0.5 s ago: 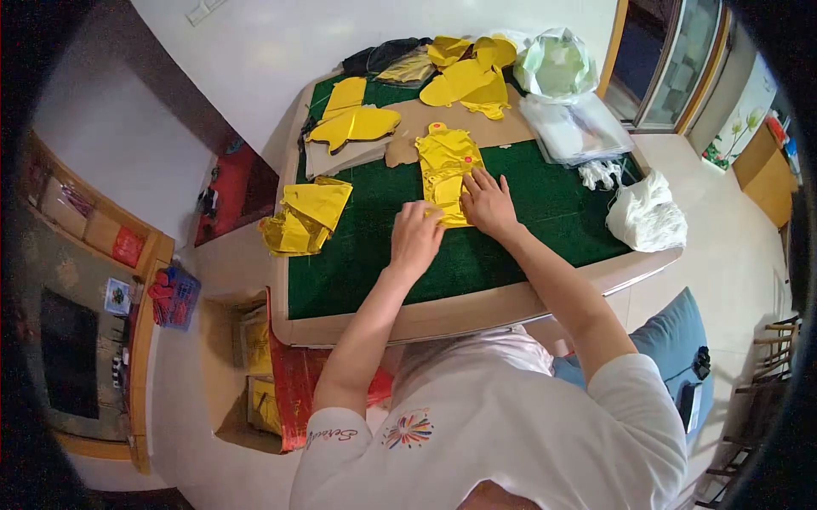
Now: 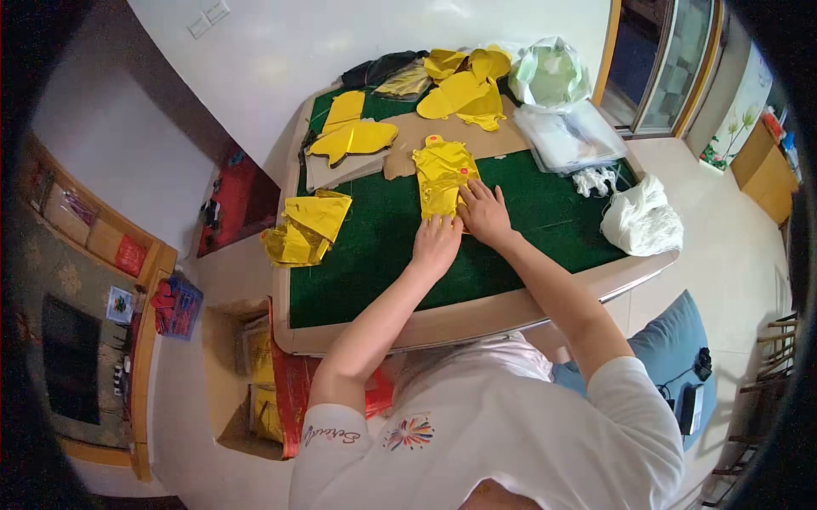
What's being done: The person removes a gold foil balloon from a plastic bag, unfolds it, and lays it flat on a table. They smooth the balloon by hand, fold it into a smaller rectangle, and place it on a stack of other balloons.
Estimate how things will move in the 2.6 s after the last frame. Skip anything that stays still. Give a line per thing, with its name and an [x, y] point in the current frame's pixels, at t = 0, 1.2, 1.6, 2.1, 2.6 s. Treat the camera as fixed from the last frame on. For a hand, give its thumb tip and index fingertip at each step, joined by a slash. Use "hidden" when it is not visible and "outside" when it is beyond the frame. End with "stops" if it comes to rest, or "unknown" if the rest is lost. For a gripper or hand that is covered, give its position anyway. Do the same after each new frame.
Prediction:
gold foil balloon: [447, 182] [466, 237] [466, 247] [465, 233] [457, 209]
left hand: [452, 234]/[454, 222] [430, 275]/[437, 248] [433, 266]/[443, 255] [434, 259]/[437, 246] [434, 238]/[419, 214]
right hand: [462, 205]/[464, 187] [513, 265]/[496, 246] [510, 268]/[492, 254] [503, 245]/[492, 234] [498, 227]/[498, 216]

